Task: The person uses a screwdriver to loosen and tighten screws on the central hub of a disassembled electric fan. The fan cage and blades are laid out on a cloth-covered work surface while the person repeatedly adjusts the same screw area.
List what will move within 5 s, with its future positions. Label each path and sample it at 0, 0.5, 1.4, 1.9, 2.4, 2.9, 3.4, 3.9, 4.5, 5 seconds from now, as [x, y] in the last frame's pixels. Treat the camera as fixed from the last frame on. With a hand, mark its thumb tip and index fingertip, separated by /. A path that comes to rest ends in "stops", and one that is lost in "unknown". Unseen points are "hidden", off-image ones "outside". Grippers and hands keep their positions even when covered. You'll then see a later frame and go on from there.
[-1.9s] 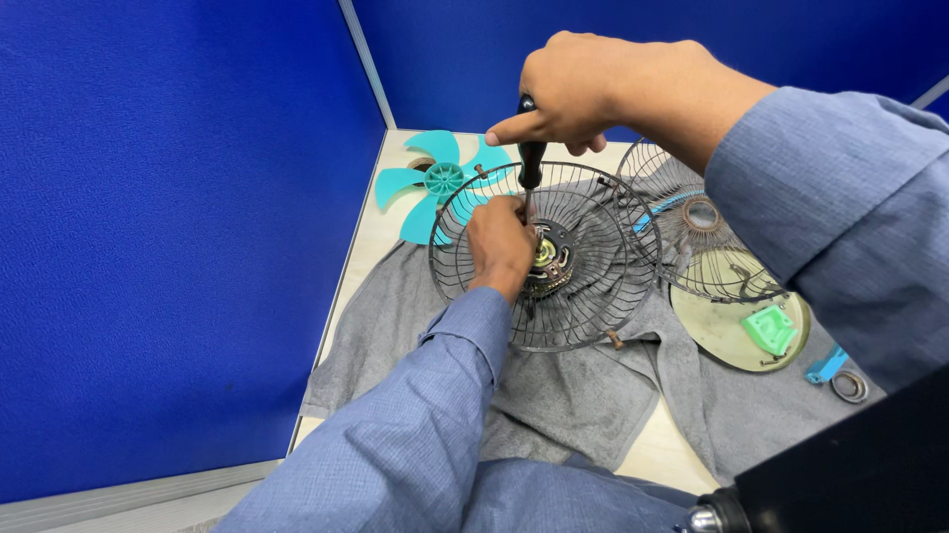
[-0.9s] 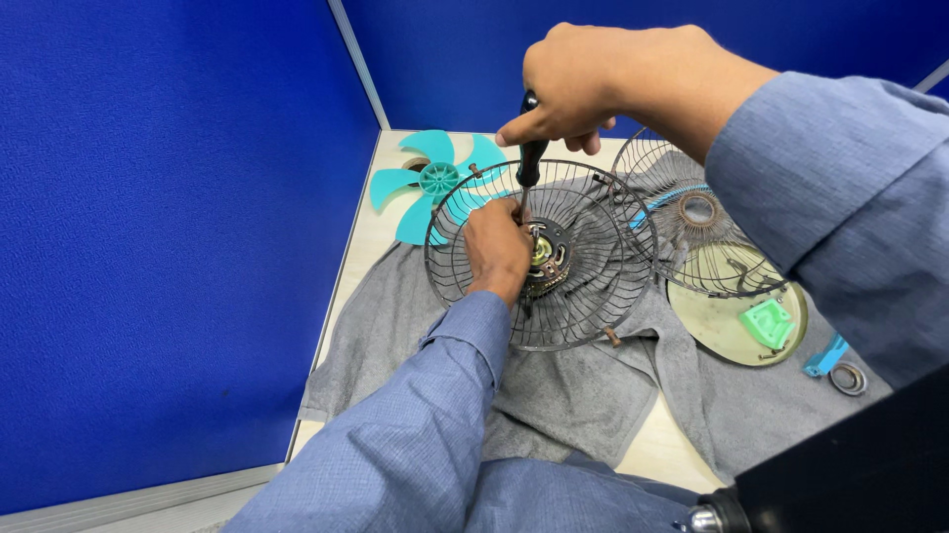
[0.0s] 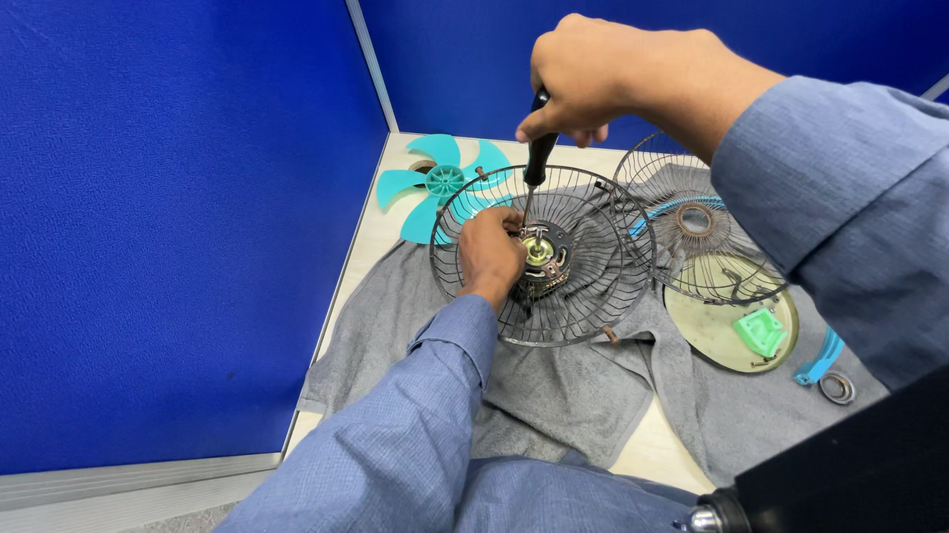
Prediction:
black-handled screwdriver: [537, 163] [529, 167] [520, 163] stops
left hand: [516, 242]/[521, 220] [518, 240]/[521, 220] [514, 240]/[521, 218] [520, 236]/[524, 219] [521, 237]/[523, 216] [526, 225]/[522, 216] [527, 206]/[519, 201] [536, 167]/[516, 156] [530, 166]/[495, 143] [536, 165]/[491, 124]
right hand: [526, 138]/[581, 133] [519, 150]/[548, 134] [525, 137]/[512, 118] [523, 147]/[500, 125] [503, 151]/[525, 119] [497, 129]/[559, 125] [497, 123]/[541, 113] [500, 117]/[556, 105] [508, 153]/[485, 102] [506, 145]/[502, 119]

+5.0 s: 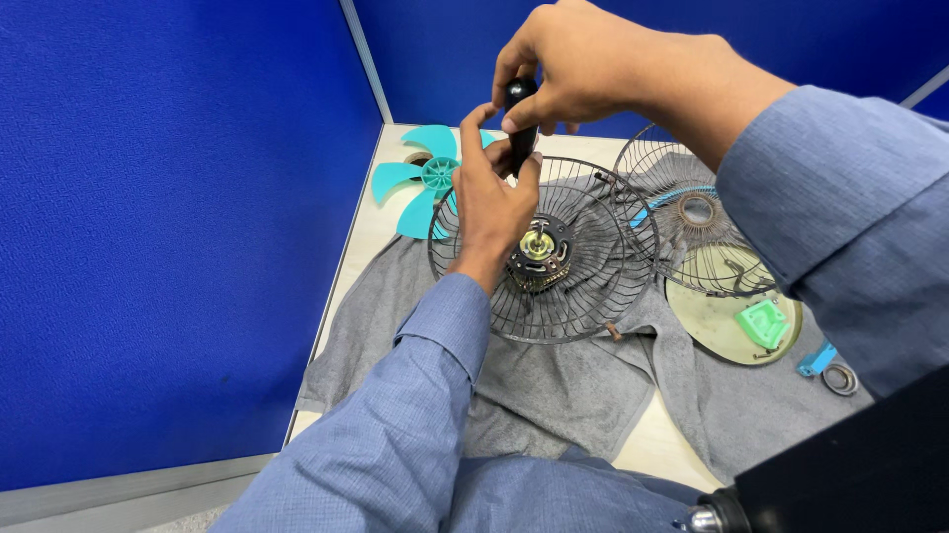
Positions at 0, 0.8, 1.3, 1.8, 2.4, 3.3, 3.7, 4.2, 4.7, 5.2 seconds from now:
black-handled screwdriver: [520, 151] [530, 147] [529, 143] [526, 144] [530, 143] [525, 151] [529, 152] [588, 97] [616, 137] [577, 175]
left hand: [542, 154]/[496, 109] [550, 159]/[493, 99] [539, 156]/[472, 94] [541, 159]/[475, 92] [551, 155]/[504, 117] [553, 164]/[520, 137] [543, 176]/[530, 138] [533, 235]/[530, 228] [532, 239]/[533, 229] [542, 235]/[534, 227]
right hand: [512, 131]/[508, 103] [526, 126]/[506, 81] [533, 124]/[519, 92] [519, 125]/[519, 106] [518, 123]/[552, 107] [515, 120]/[554, 89] [525, 126]/[543, 93] [602, 45]/[634, 56] [663, 84]/[676, 94] [615, 194]/[596, 195]

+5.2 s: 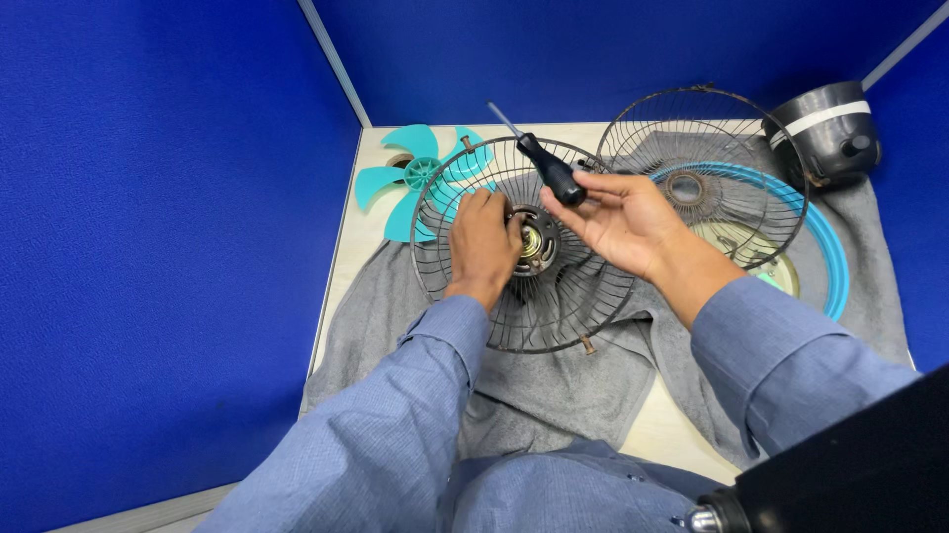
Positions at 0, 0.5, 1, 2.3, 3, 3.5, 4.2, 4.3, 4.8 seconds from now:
black-handled screwdriver: [540, 158] [557, 184] [558, 185] [676, 214] [749, 340] [742, 292] [719, 282] [715, 276] [721, 269]
left hand: [515, 221]/[506, 215] [514, 216]/[517, 207] [506, 227]/[503, 204] [547, 290]/[502, 224] [552, 281]/[504, 217] [542, 269]/[499, 211] stops
right hand: [579, 174]/[562, 177] [528, 240]/[541, 232] [537, 241]/[542, 226] [636, 258]/[653, 252] [711, 338]/[710, 340] [700, 283]/[705, 272] [686, 263]/[692, 254] [688, 250]/[685, 244] [697, 251]/[689, 251]

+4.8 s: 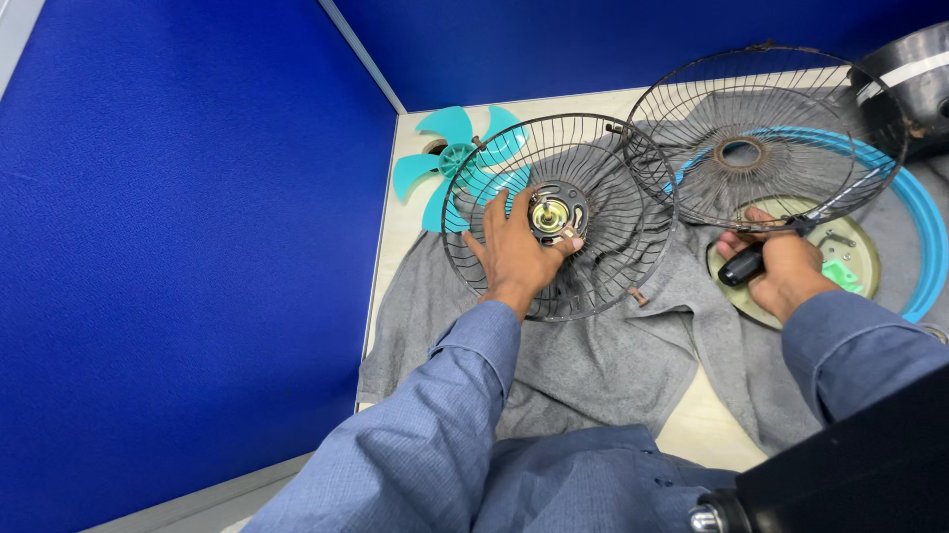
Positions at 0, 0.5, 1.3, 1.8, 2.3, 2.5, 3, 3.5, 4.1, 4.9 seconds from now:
black-handled screwdriver: [786, 234] [785, 256] [806, 284] [851, 244] [619, 193] [602, 201] [615, 195] [623, 191] [634, 185] [620, 198]
black wire fan grille with open center ring: [740, 154] [736, 158] [715, 175] stops
right hand: [757, 216]/[748, 216] [763, 255]/[746, 250] [750, 291]/[753, 296] [804, 233]/[800, 235] [597, 228]/[599, 220] [587, 233]/[590, 228] [606, 227]/[608, 222] [611, 221]/[613, 215] [620, 215]/[626, 208] [613, 225]/[619, 225]

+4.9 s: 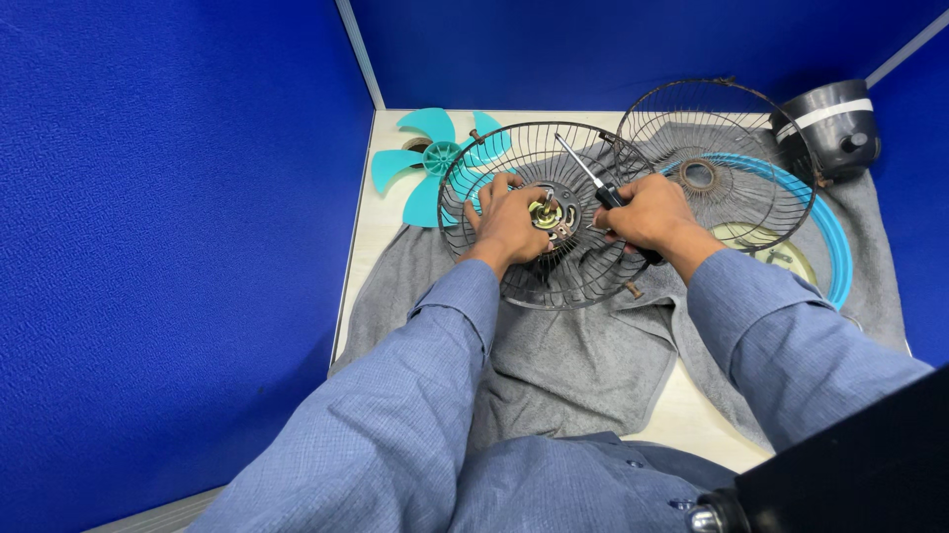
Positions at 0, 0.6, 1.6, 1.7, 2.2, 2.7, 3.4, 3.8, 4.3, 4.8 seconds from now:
black-handled screwdriver: [607, 195] [583, 198] [580, 199] [583, 198] [613, 174] [627, 178] [622, 162] [613, 158] [598, 155] [596, 148]
left hand: [556, 252]/[551, 204] [560, 247]/[550, 201] [566, 233]/[556, 216] [567, 228]/[561, 215] [577, 228]/[563, 220] [572, 214]/[564, 211] [574, 218]/[565, 212] [573, 221]/[564, 212] stops
right hand: [598, 220]/[603, 221] [575, 226]/[577, 224] [567, 222]/[571, 226] [567, 220]/[571, 224] [623, 200]/[625, 176] [650, 174]/[652, 162] [631, 156]/[657, 120] [612, 160]/[633, 117] [611, 150]/[615, 114] [603, 137]/[605, 98]

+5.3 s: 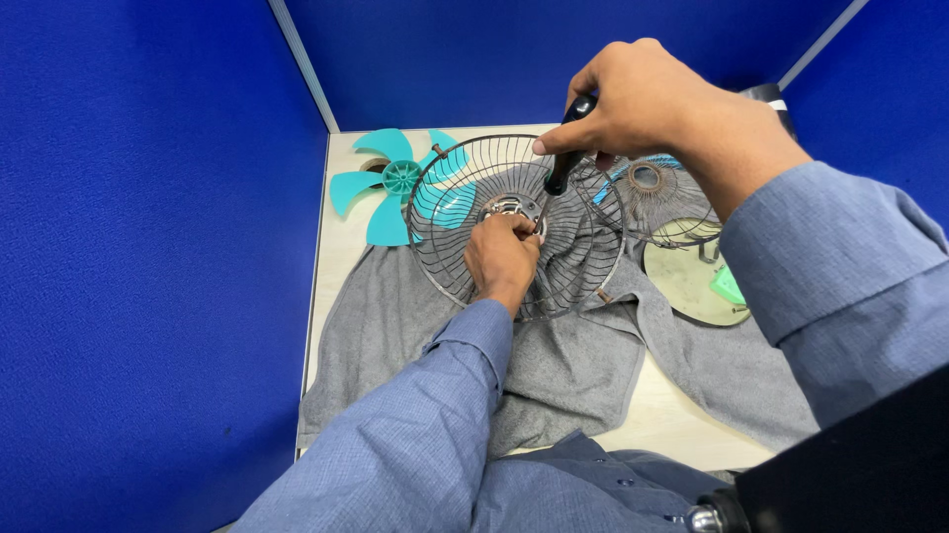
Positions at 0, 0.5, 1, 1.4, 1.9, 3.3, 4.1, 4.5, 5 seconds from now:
right hand: [552, 152]/[583, 133] [571, 144]/[557, 125] [588, 147]/[558, 122] [592, 143]/[564, 116] [587, 140]/[565, 113] [594, 133]/[582, 101] [601, 144]/[589, 112] [585, 150]/[575, 123] [582, 159]/[573, 131]

